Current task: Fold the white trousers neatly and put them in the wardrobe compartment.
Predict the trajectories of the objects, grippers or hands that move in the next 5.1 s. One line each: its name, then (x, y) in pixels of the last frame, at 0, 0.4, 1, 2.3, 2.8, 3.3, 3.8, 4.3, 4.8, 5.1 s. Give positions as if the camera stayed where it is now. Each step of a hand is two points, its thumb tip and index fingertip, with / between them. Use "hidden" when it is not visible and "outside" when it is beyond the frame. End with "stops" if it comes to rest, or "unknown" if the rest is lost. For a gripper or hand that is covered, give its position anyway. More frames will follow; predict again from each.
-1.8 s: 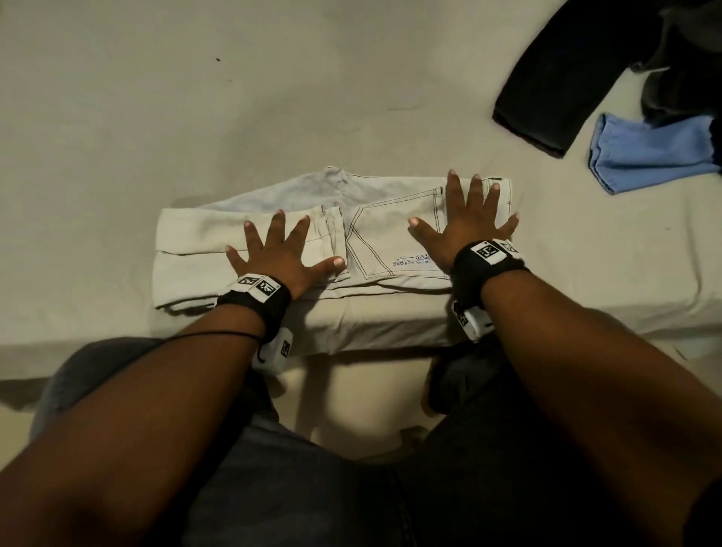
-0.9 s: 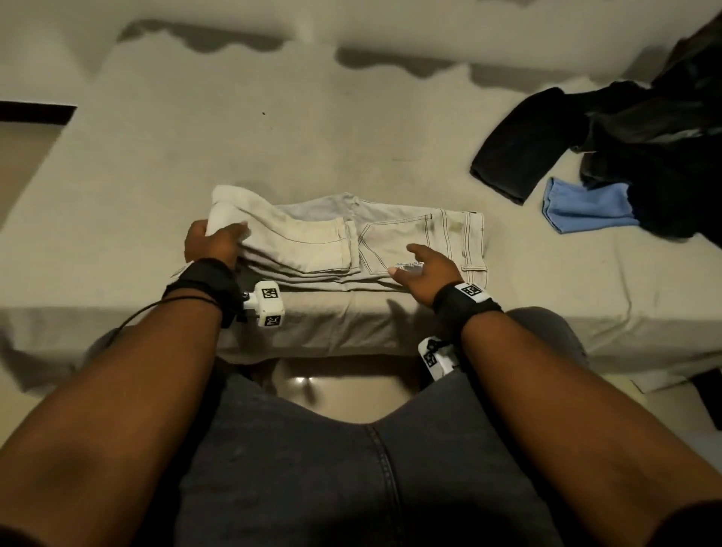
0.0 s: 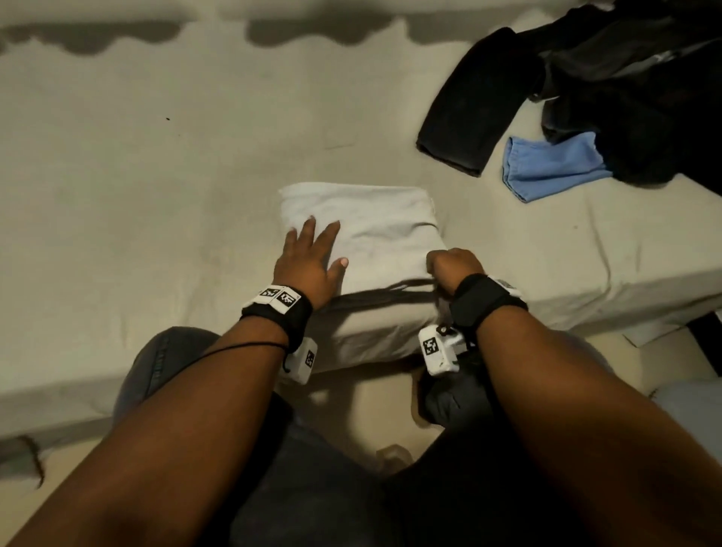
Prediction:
white trousers: (363, 237) (391, 243) (401, 251) (364, 240) (364, 240) (368, 246) (321, 273) (308, 162) (303, 254) (307, 255)
left hand: (344, 261)/(333, 226) (415, 199)/(418, 179) (441, 196)/(423, 200) (363, 263)/(354, 230) (372, 274)/(340, 210) (336, 250)/(290, 230) (250, 285)/(259, 256) (163, 203)/(107, 157) (261, 308)/(248, 298) (284, 293)/(257, 289)
right hand: (431, 262)/(433, 268) (430, 256)/(430, 257) (437, 276)/(439, 267) (374, 261)/(387, 218) (380, 270)/(400, 205) (401, 236)/(431, 230) (387, 267)/(379, 260) (347, 223)/(357, 191) (297, 324)/(305, 294) (351, 272)/(367, 277)

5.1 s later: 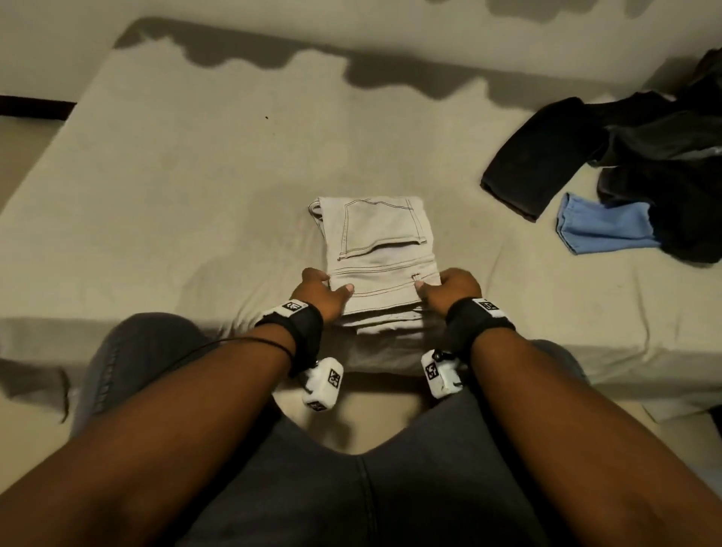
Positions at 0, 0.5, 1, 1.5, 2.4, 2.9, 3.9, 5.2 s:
white trousers: (378, 257) (386, 260) (380, 259) (382, 252) (380, 257) (400, 213) (387, 256) (389, 256)
left hand: (352, 285)/(326, 277) (375, 288)/(371, 231) (397, 274)/(381, 236) (395, 247)/(374, 200) (372, 233)/(339, 236) (350, 235)/(350, 214) (330, 294)/(309, 302) (337, 253)/(341, 258)
right hand: (415, 280)/(425, 288) (426, 294)/(446, 239) (389, 272)/(405, 246) (389, 235)/(405, 199) (414, 248)/(419, 258) (439, 246)/(442, 233) (432, 295)/(441, 313) (438, 271)/(442, 284)

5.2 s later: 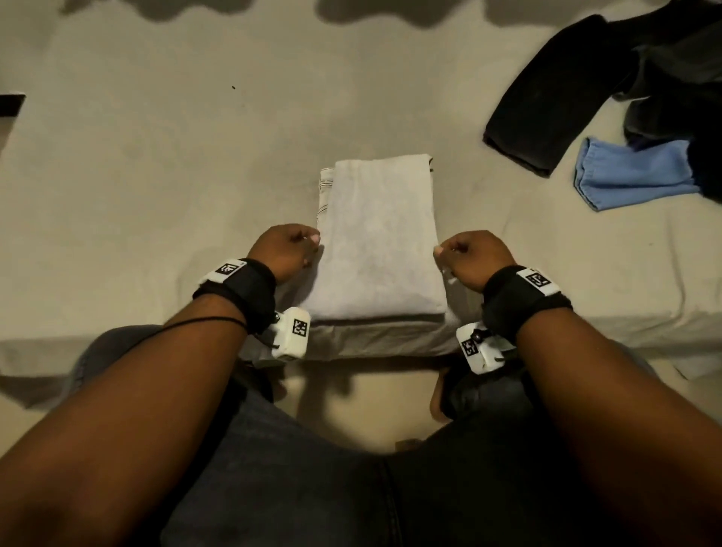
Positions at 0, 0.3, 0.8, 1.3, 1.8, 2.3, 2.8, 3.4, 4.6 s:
white trousers: (377, 239) (381, 235) (379, 236) (378, 234) (379, 226) (377, 238) (373, 233) (378, 239) outside
left hand: (318, 240)/(323, 247) (333, 220)/(319, 237) (330, 226)/(314, 244) (341, 157)/(334, 186) (379, 172)/(358, 136) (385, 250)/(372, 177) (384, 300)/(366, 235) (339, 260)/(304, 243) outside
right hand: (434, 250)/(439, 265) (427, 222)/(432, 235) (435, 228)/(442, 235) (418, 157)/(428, 181) (403, 166)/(423, 140) (375, 236)/(398, 169) (366, 277)/(380, 219) (408, 258)/(443, 234) outside

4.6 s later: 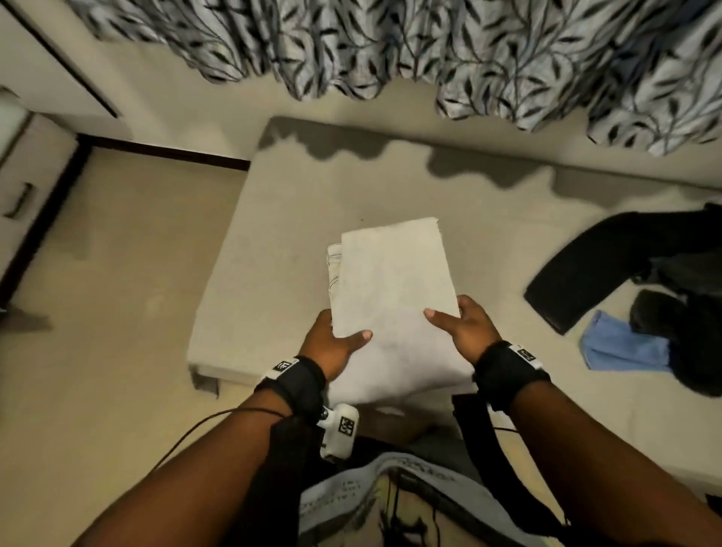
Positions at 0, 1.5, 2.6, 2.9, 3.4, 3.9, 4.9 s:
white trousers: (395, 307) outside outside outside outside outside outside
left hand: (374, 332)/(354, 317) outside outside outside outside outside outside
right hand: (425, 313)/(434, 308) outside outside outside outside outside outside

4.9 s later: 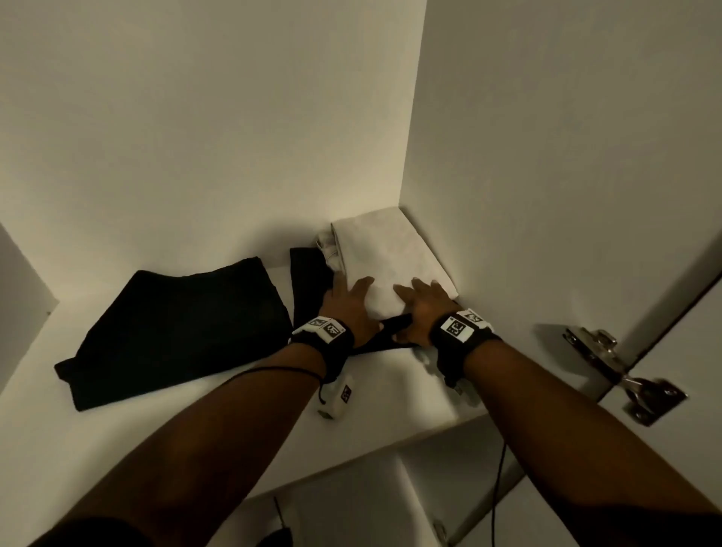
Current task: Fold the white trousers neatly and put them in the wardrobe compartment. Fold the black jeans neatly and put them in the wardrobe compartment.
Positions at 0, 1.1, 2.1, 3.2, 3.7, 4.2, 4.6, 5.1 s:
white trousers: (384, 262) (392, 280) hidden hidden hidden hidden hidden hidden
left hand: (384, 325)/(368, 275) (396, 519)/(378, 412) outside unknown
right hand: (394, 340)/(399, 283) (393, 421)/(397, 383) outside unknown

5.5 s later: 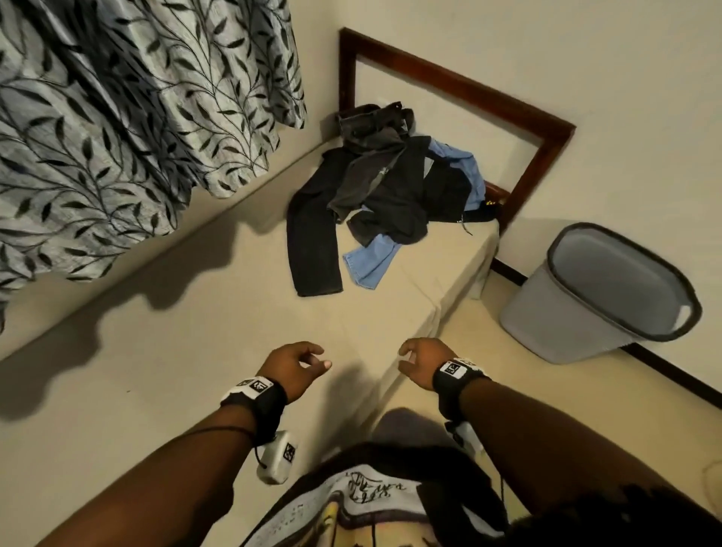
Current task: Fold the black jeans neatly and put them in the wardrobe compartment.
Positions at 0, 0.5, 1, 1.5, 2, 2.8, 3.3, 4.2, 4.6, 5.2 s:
black jeans: (320, 214) (320, 214) (320, 214) (394, 197) (339, 265) (232, 351) (155, 279) (256, 285) (166, 314) (121, 327)
left hand: (329, 364)/(324, 356) (373, 301)/(366, 300) (405, 286)/(399, 284) (397, 284)/(388, 286) (335, 252)/(324, 249) (216, 258)/(215, 244) (35, 103)/(47, 81) (177, 194)/(172, 144) outside outside
right hand: (399, 364)/(403, 357) (425, 308)/(426, 307) (403, 243)/(407, 238) (395, 217)/(396, 215) (332, 230)/(330, 228) (250, 300)/(252, 294) (248, 311)/(218, 262) (212, 149)/(176, 137) (240, 268)/(174, 185) (177, 162)/(164, 142)

